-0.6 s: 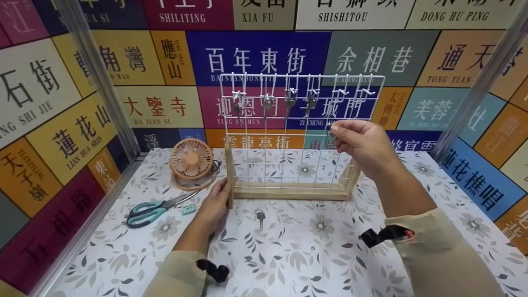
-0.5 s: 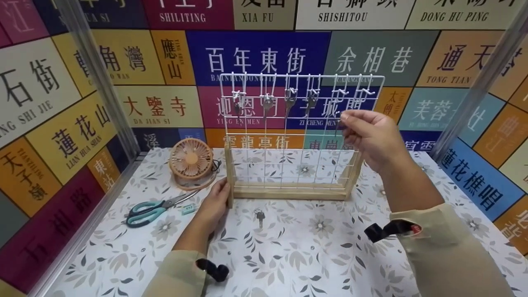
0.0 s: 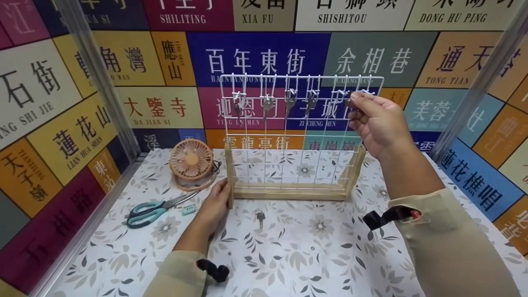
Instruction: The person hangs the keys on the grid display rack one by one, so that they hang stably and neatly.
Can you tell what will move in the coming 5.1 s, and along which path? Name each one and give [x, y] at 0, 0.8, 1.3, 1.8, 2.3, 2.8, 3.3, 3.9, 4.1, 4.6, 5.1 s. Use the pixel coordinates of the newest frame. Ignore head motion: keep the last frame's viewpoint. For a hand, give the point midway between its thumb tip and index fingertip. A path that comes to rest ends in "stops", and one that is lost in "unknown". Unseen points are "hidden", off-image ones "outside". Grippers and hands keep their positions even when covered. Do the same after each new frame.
silver key on ring: [261, 219] [261, 219] [261, 219] [261, 219] [261, 219] [261, 219] [261, 220] [262, 208] [267, 202] [294, 189] [339, 146]
right hand: [356, 93] [341, 115] [299, 158] [268, 180] [265, 194] [264, 206] [263, 208] [268, 197] [273, 190] [301, 178] [345, 134]

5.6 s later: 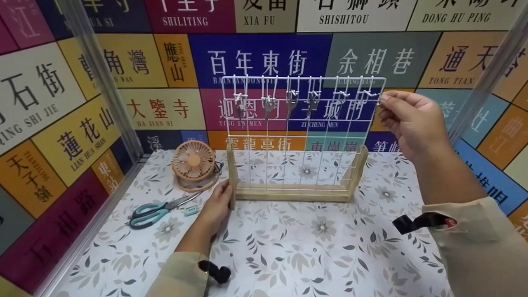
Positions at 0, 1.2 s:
silver key on ring: [375, 110] [364, 106]

